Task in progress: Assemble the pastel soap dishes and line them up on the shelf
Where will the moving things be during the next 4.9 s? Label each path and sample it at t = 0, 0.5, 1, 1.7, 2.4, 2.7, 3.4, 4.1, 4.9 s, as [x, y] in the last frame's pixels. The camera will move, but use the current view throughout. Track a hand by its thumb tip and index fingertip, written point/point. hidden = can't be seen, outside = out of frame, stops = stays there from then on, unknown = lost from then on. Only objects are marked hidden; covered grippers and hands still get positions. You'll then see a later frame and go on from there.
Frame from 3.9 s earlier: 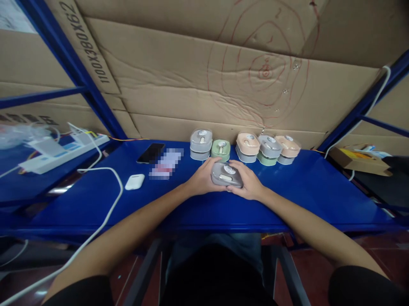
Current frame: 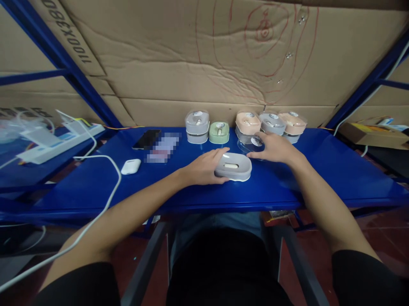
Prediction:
grey soap dish insert: [233, 166] [232, 164] [230, 162] [220, 156] [204, 163] [208, 158] [225, 136] [228, 133] [226, 132]
clear soap dish lid: [251, 143] [232, 156] [231, 157] [220, 152] [202, 159] [206, 154] [225, 132] [227, 128] [225, 128]
cream soap dish base: [235, 178] [235, 177] [233, 176] [219, 167] hidden hidden hidden hidden hidden
green soap dish insert: [219, 133] [219, 133] [219, 133] [219, 133] [219, 133] [228, 144] [255, 173] [247, 173] [232, 167]
clear soap dish lid: [219, 128] [219, 128] [219, 128] [219, 128] [219, 129] [229, 140] [255, 169] [248, 169] [241, 151]
left hand: [228, 180]/[229, 150] [230, 180]/[223, 138] [230, 177]/[226, 148] [220, 170]/[220, 144] [207, 181]/[196, 153] [212, 178]/[199, 150] [232, 149]/[223, 129] [235, 138]/[219, 121] [228, 182]/[231, 141]
right hand: [246, 156]/[253, 139] [230, 172]/[226, 147] [228, 173]/[226, 148] [228, 164]/[225, 141] [217, 153]/[216, 132] [230, 162]/[225, 141] [256, 197]/[255, 175] [249, 187]/[247, 164] [245, 167]/[233, 143]

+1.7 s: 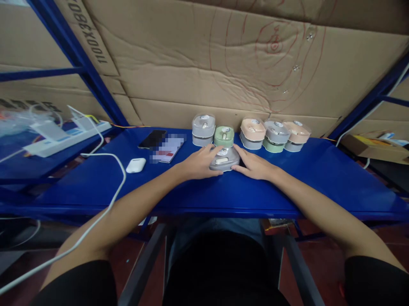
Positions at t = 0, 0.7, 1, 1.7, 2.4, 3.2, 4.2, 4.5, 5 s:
grey soap dish insert: [224, 160] [207, 165] [212, 161] [230, 141] [232, 137] stops
clear soap dish lid: [224, 156] [207, 161] [211, 157] [229, 136] [231, 133] stops
green soap dish insert: [224, 137] [223, 137] [232, 148] [261, 178] [252, 178] [235, 171] [224, 152] [224, 152] [241, 173]
clear soap dish lid: [224, 133] [224, 133] [233, 144] [261, 174] [253, 174] [245, 155] [261, 161] [261, 160] [258, 153]
cream soap dish base: hidden hidden hidden hidden hidden [241, 185] [234, 176] stops
left hand: [223, 173]/[224, 148] [210, 184]/[200, 155] [214, 181]/[204, 152] [236, 153]/[227, 133] [239, 142]/[224, 125] [231, 186]/[236, 145] [223, 162]/[221, 158] [222, 163]/[220, 159] [237, 190]/[240, 169]
right hand: [231, 168]/[230, 145] [221, 156]/[221, 135] [233, 166]/[229, 145] [259, 203]/[259, 181] [252, 193]/[251, 169] [249, 172]/[238, 147] [260, 175]/[255, 152] [259, 173]/[255, 151] [254, 165]/[256, 142]

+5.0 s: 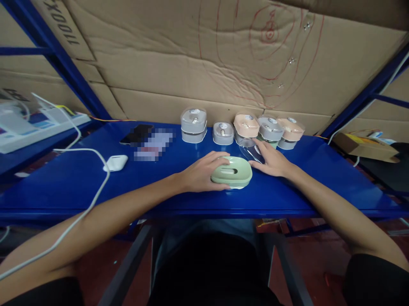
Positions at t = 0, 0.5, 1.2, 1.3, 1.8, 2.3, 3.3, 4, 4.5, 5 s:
green soap dish insert: [232, 172] [229, 172] [229, 171] [229, 172] [230, 171] [230, 170] [222, 134] [228, 123] stops
clear soap dish lid: [251, 150] [237, 162] [231, 168] [230, 168] [230, 168] [230, 166] [220, 128] [227, 117] stops
left hand: [228, 189]/[232, 168] [227, 191]/[227, 144] [225, 192]/[227, 145] [226, 192]/[227, 146] [226, 191]/[227, 146] [228, 187]/[228, 156] [215, 152]/[210, 122] [232, 132]/[218, 116] [217, 116]/[205, 105] [204, 124]/[187, 112]
right hand: [247, 163]/[249, 140] [236, 180]/[238, 141] [229, 189]/[221, 155] [230, 188]/[221, 155] [230, 187]/[221, 155] [228, 181]/[224, 152] [246, 143]/[243, 149] [240, 148]/[240, 154] [239, 149]/[240, 157] [237, 152]/[239, 159]

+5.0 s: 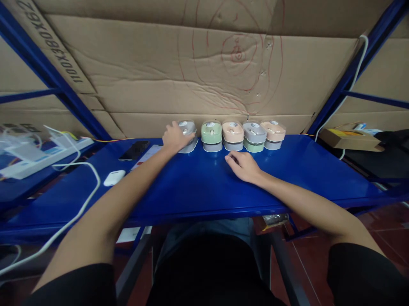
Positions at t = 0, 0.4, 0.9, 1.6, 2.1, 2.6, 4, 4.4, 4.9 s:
grey soap dish insert: [186, 133] [194, 131] [219, 174] [208, 173] [190, 158] [193, 158] [214, 174] [218, 172] [219, 172]
clear soap dish lid: [186, 128] [192, 128] [219, 171] [229, 155] [229, 160] [229, 160] [215, 168] [219, 168] [220, 169]
cream soap dish base: hidden hidden hidden [206, 181] [206, 181] [206, 181] [216, 187] [220, 186] [220, 187]
left hand: [195, 135]/[179, 126] [200, 147]/[182, 121] [217, 191]/[220, 159] [201, 185]/[211, 175] [188, 166]/[188, 162] [189, 168]/[190, 163] [210, 190]/[207, 152] [218, 189]/[213, 152] [219, 190]/[216, 154]
right hand: [225, 157]/[228, 164] [229, 153]/[230, 145] [219, 192]/[212, 160] [221, 162]/[232, 153] [225, 168]/[234, 155] [225, 167]/[233, 155] [214, 185]/[213, 156] [216, 185]/[214, 158] [218, 186]/[214, 160]

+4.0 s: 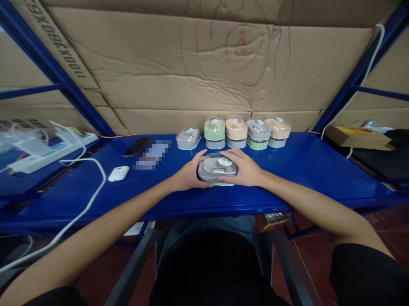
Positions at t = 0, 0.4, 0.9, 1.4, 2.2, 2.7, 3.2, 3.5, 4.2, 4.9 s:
grey soap dish insert: [217, 171] [221, 169] [221, 169] [218, 169] [217, 169] [223, 161] [226, 153] [222, 153] stops
clear soap dish lid: [219, 165] [222, 165] [221, 166] [218, 165] [216, 166] [223, 157] [226, 150] [222, 149] stops
cream soap dish base: [220, 184] [224, 183] [224, 184] [219, 183] [211, 181] [220, 171] [224, 162] hidden hidden hidden
grey soap dish insert: [188, 139] [188, 139] [188, 139] [188, 139] [189, 139] [188, 141] [189, 160] [202, 172] [211, 173] [204, 158]
clear soap dish lid: [188, 135] [188, 135] [188, 135] [188, 135] [189, 134] [189, 137] [190, 156] [207, 168] [227, 156] [243, 137]
cream soap dish base: hidden hidden hidden hidden hidden hidden [189, 171] [205, 185] [216, 185] [213, 179]
left hand: [213, 187]/[210, 149] [221, 186]/[216, 149] [222, 188]/[219, 151] [221, 186]/[220, 154] [197, 145]/[193, 135] [195, 148]/[187, 135] [182, 172]/[192, 149] [199, 185]/[215, 161] [209, 188]/[220, 152] [207, 166]/[206, 165]
right hand: [217, 182]/[217, 153] [219, 182]/[217, 155] [221, 183]/[217, 157] [220, 184]/[216, 156] [221, 180]/[219, 155] [233, 168]/[227, 153] [237, 158]/[233, 145] [221, 177]/[218, 152] [226, 169]/[226, 146] [240, 146]/[244, 128]

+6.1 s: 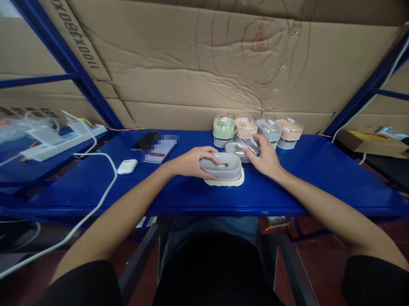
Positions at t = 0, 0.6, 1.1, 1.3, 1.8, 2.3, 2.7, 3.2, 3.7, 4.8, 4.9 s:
grey soap dish insert: [238, 151] [238, 151] [238, 151] [238, 151] [238, 150] [240, 151] [240, 152] [241, 146] [230, 158] [227, 157] [222, 154]
clear soap dish lid: [238, 147] [238, 147] [238, 147] [238, 147] [238, 146] [240, 147] [240, 148] [241, 142] [230, 153] [227, 152] [222, 149]
grey soap dish insert: [221, 166] [226, 170] [226, 171] [225, 169] [225, 170] [216, 169] [211, 166] [207, 166] [228, 174] [226, 172] [221, 170]
clear soap dish lid: [249, 144] [247, 146] [227, 164] [226, 165] [226, 166] [216, 165] [212, 162] [207, 161] hidden hidden hidden
cream soap dish base: [226, 180] [229, 183] [225, 182] [225, 183] [225, 183] [216, 182] [211, 179] [206, 178] hidden hidden hidden
left hand: [216, 180]/[219, 168] [221, 188]/[229, 155] [214, 183]/[222, 147] [218, 184]/[228, 155] [220, 182]/[226, 156] [206, 182]/[215, 157] [202, 179]/[206, 158] [195, 177]/[200, 160] [223, 183]/[225, 141] [222, 175]/[222, 145] [217, 172]/[218, 142]
right hand: [242, 149]/[249, 136] [240, 155]/[245, 136] [227, 185]/[222, 156] [227, 186]/[220, 157] [241, 153]/[242, 144] [239, 162]/[245, 142] [238, 164]/[244, 144] [238, 157]/[251, 135] [231, 171]/[237, 140] [244, 156]/[242, 136] [246, 153]/[243, 135]

